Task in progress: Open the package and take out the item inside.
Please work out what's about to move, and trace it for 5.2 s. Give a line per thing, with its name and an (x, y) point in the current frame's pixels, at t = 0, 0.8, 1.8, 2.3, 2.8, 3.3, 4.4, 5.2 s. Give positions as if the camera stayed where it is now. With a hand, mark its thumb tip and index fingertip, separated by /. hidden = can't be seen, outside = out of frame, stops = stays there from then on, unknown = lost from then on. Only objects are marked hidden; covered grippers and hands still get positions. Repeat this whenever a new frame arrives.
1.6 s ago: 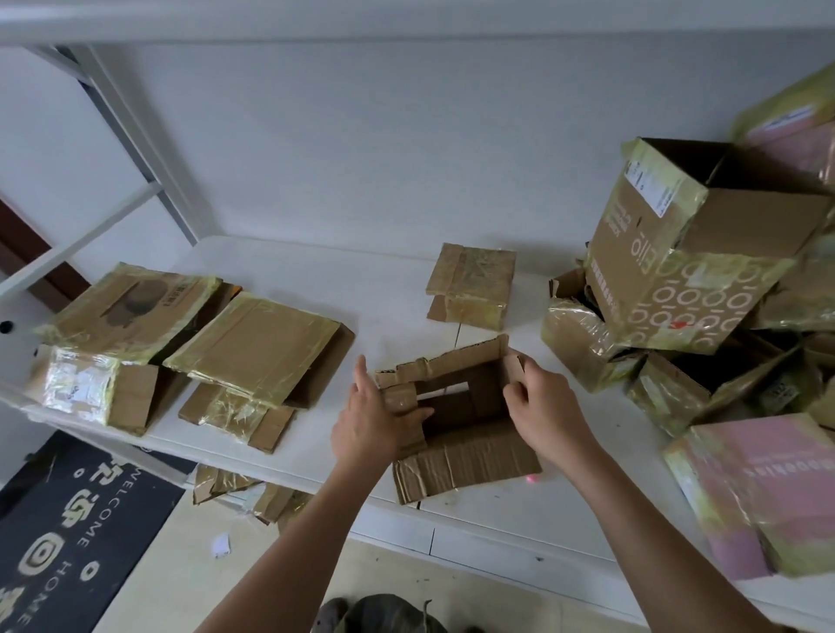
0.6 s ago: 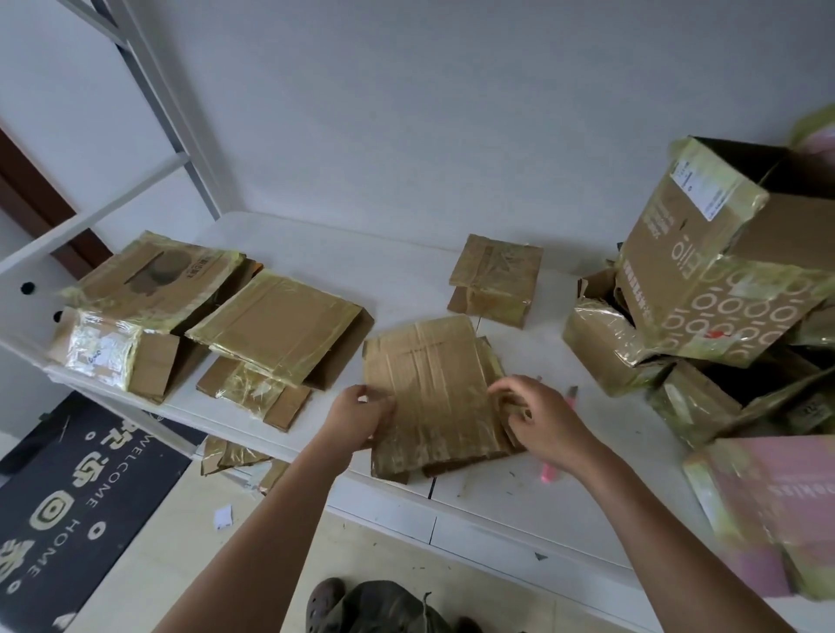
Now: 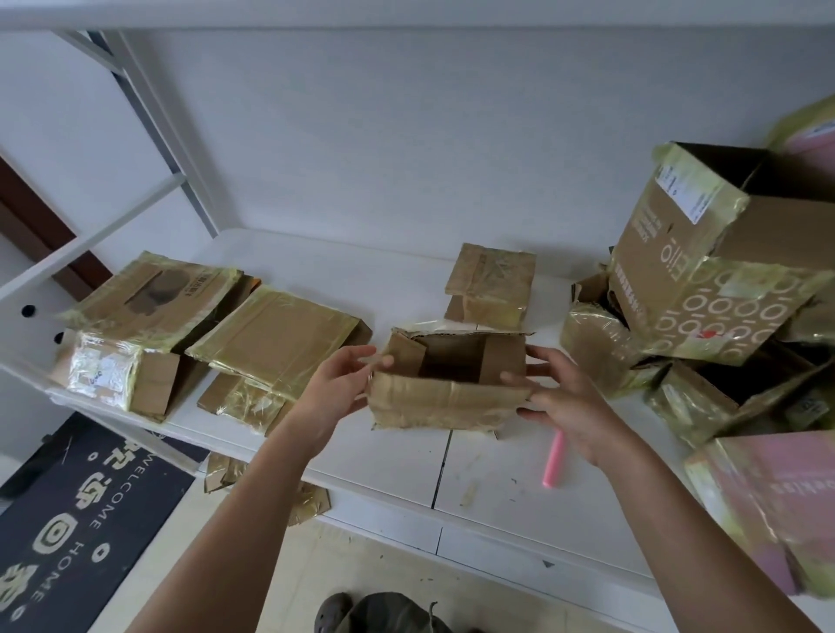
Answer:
small cardboard box with shipping label and red sticker: (450, 378) (451, 379) (440, 411) (418, 357) (302, 315) (279, 365) stops
left hand: (386, 363)/(383, 352) (401, 385)/(375, 361) (389, 440)/(365, 412) (363, 361)/(360, 358) (281, 365)/(278, 366) (262, 392)/(250, 348) (271, 395)/(270, 356) (269, 365)/(273, 330)
right hand: (499, 375)/(515, 344) (472, 395)/(506, 340) (468, 457)/(460, 417) (462, 423)/(467, 381) (347, 339)/(384, 286) (310, 383)/(330, 342) (295, 379)/(292, 341) (284, 359)/(304, 328)

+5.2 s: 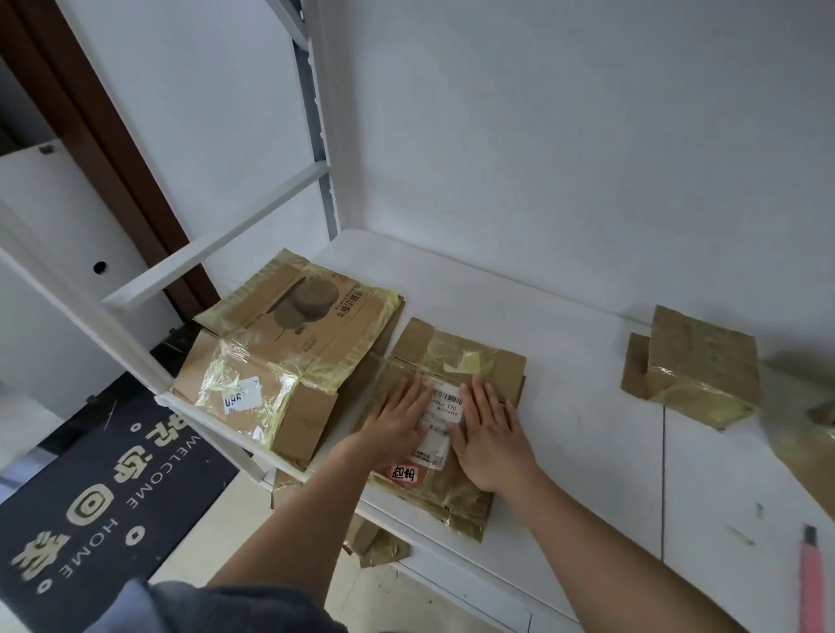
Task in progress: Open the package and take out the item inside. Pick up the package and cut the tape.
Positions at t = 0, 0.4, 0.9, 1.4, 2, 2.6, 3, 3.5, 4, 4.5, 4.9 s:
smaller taped cardboard box: (695, 365) (695, 365) (695, 365) (695, 365) (699, 364) (652, 406) (662, 486) (670, 534) stops
pink utility knife: (812, 582) (812, 582) (812, 582) (812, 582) (812, 582) (812, 582) (812, 582) (807, 605) outside (788, 547) (763, 546)
left hand: (427, 419)/(431, 374) (421, 433)/(412, 390) (418, 429)/(411, 387) (424, 430)/(414, 386) (592, 417)/(570, 418) (643, 460)/(608, 412) (783, 506)/(694, 433) (731, 524)/(664, 518) (731, 518)/(666, 518) (686, 515)/(659, 543) (679, 515)/(671, 556)
right hand: (450, 417)/(468, 379) (451, 432)/(473, 396) (444, 398)/(455, 362) (453, 398)/(450, 368) (667, 404)/(645, 367) (741, 414)/(736, 412) (760, 525)/(729, 531) (814, 615)/(796, 591) (811, 503)/(792, 492) (750, 512)/(767, 528) (745, 514)/(774, 534)

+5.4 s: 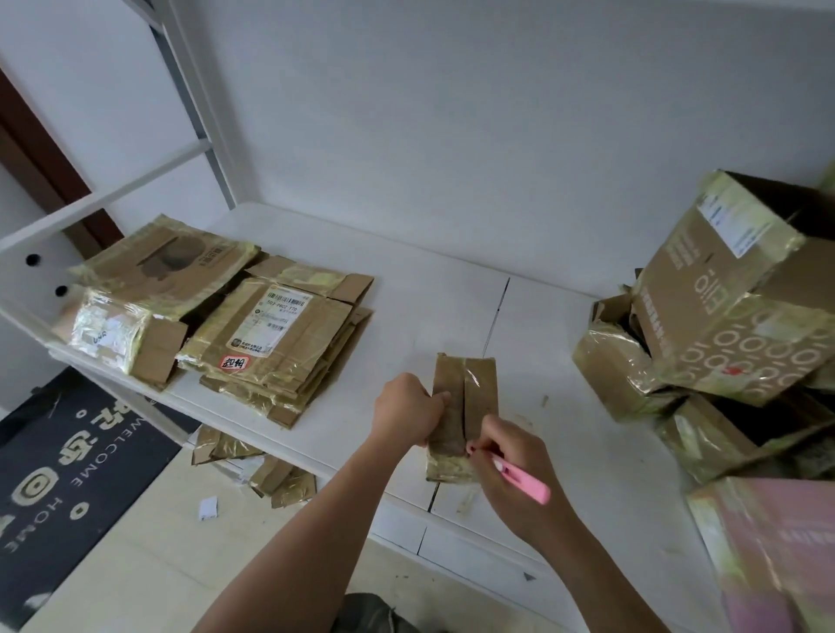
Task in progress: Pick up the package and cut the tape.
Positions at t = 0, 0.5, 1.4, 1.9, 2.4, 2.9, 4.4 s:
smaller taped cardboard box: (462, 416) (471, 420) (475, 403) (475, 402) (474, 404) (474, 404) (491, 422)
pink utility knife: (514, 476) (569, 494) (581, 458) (573, 454) (570, 483) (566, 512) (600, 466)
left hand: (442, 393)/(429, 419) (449, 393)/(464, 352) (480, 417)/(481, 360) (480, 418)/(483, 361) (479, 417)/(481, 361) (478, 417)/(479, 361) (489, 435)/(510, 397)
right hand: (472, 447)/(487, 463) (529, 462)/(532, 467) (546, 417)/(551, 434) (544, 414)/(549, 430) (535, 437)/(543, 452) (528, 458)/(535, 478) (557, 420)/(564, 436)

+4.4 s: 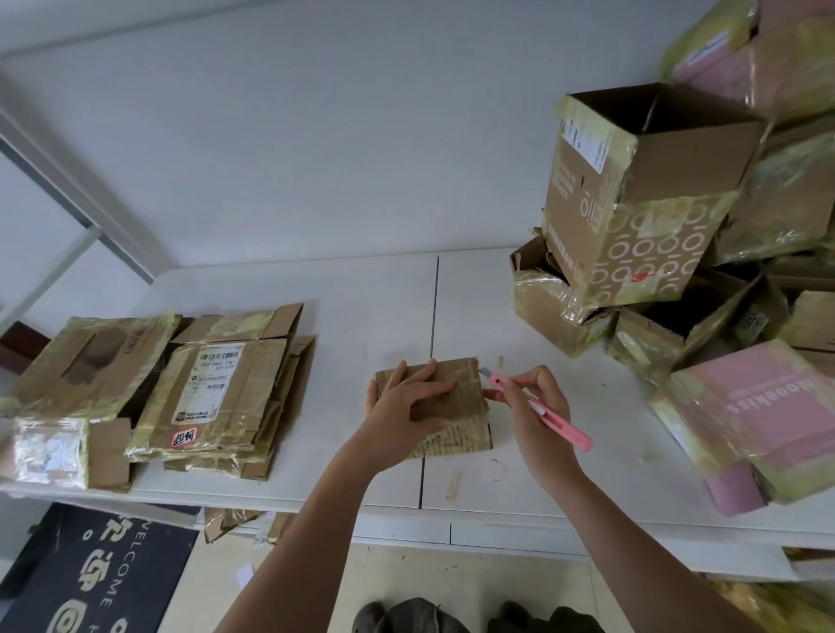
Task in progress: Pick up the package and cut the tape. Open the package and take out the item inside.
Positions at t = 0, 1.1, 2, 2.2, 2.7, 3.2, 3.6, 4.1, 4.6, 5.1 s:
smaller taped cardboard box: (436, 406) (437, 410) (437, 412) (437, 403) (416, 409) (414, 412) (414, 414) (421, 408) stops
pink utility knife: (540, 411) (558, 441) (562, 436) (579, 423) (492, 453) stops
left hand: (446, 417)/(455, 374) (449, 424)/(457, 383) (449, 426)/(457, 385) (451, 411)/(449, 372) (390, 392)/(367, 361) (397, 402)/(391, 420) (394, 402)/(388, 423) (390, 402)/(386, 425) (419, 399)/(390, 396) (384, 396)/(373, 416)
right hand: (502, 380)/(512, 392) (514, 413)/(519, 425) (517, 417)/(526, 429) (530, 400)/(539, 407) (501, 406)/(482, 366) (401, 381)/(429, 354) (408, 384)/(430, 370) (451, 391)/(457, 350) (453, 396)/(438, 369) (451, 393)/(447, 375)

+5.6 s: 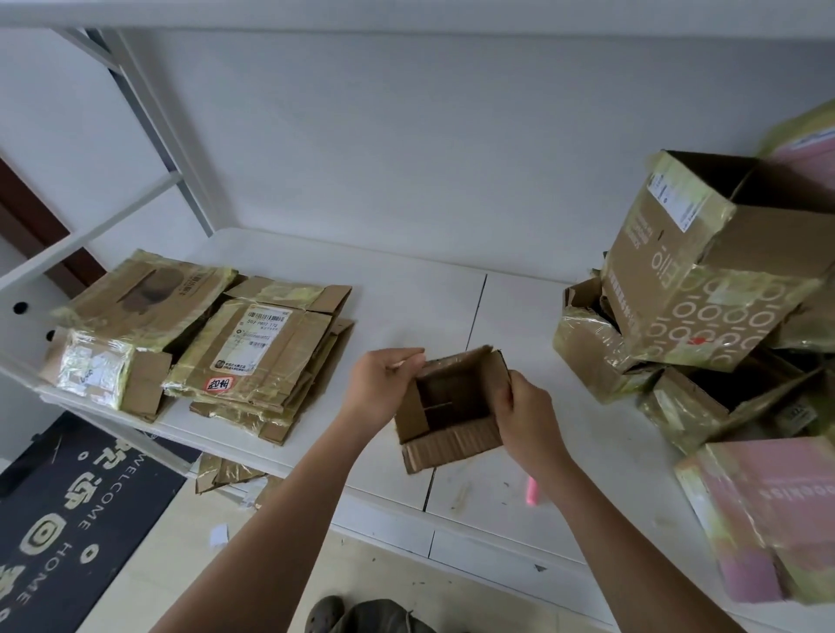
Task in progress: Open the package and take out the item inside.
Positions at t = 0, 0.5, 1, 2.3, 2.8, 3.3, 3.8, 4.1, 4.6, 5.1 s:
smaller taped cardboard box: (451, 407) (449, 402) (425, 396) (440, 390) (433, 397) (449, 402) (444, 382) (423, 399) (426, 425) (422, 413)
left hand: (421, 355)/(426, 351) (422, 406)/(379, 338) (351, 389)/(371, 384) (396, 349)/(401, 351) (381, 343)/(391, 367) (413, 355)/(412, 359) (380, 397)/(393, 328) (354, 403)/(380, 373) (395, 432)/(364, 406) (365, 382)/(382, 352)
right hand: (493, 378)/(488, 392) (499, 382)/(503, 407) (484, 413)/(468, 394) (502, 363)/(494, 367) (488, 436)/(488, 399) (460, 395)/(499, 376) (494, 394)/(496, 348) (507, 426)/(442, 394) (465, 441)/(448, 413) (453, 393)/(447, 331)

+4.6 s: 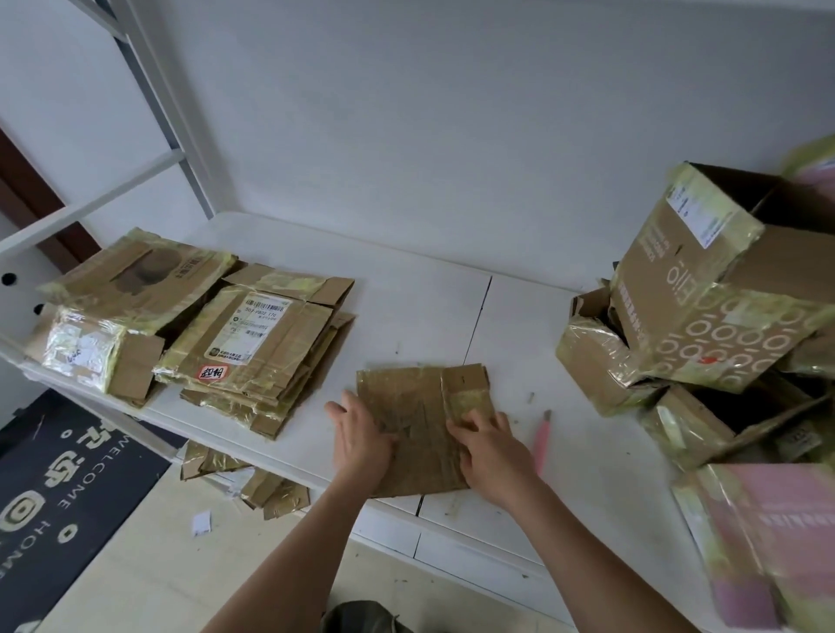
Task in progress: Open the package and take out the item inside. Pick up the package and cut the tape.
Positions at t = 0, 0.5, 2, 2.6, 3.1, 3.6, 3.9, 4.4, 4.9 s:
smaller taped cardboard box: (424, 428) (422, 416) (269, 343) (269, 342) (246, 320) stops
large brown Ello box with white circles: (720, 277) (720, 277) (720, 277) (720, 277) (720, 277) (685, 278) (662, 292) (481, 320) (423, 379)
left hand: (391, 433)/(361, 405) (365, 381)/(384, 352) (246, 368)/(265, 329) (248, 368)/(262, 329) (351, 300)/(356, 287) (614, 330)/(605, 311) (568, 328)/(557, 314) (438, 298)/(435, 271) (508, 398)/(489, 320)
right hand: (463, 447)/(446, 417) (454, 397)/(453, 333) (269, 365)/(295, 336) (275, 365)/(291, 340) (414, 318)/(413, 298) (723, 291)/(781, 223) (664, 284)/(689, 281) (583, 295)/(577, 311) (528, 402)/(508, 427)

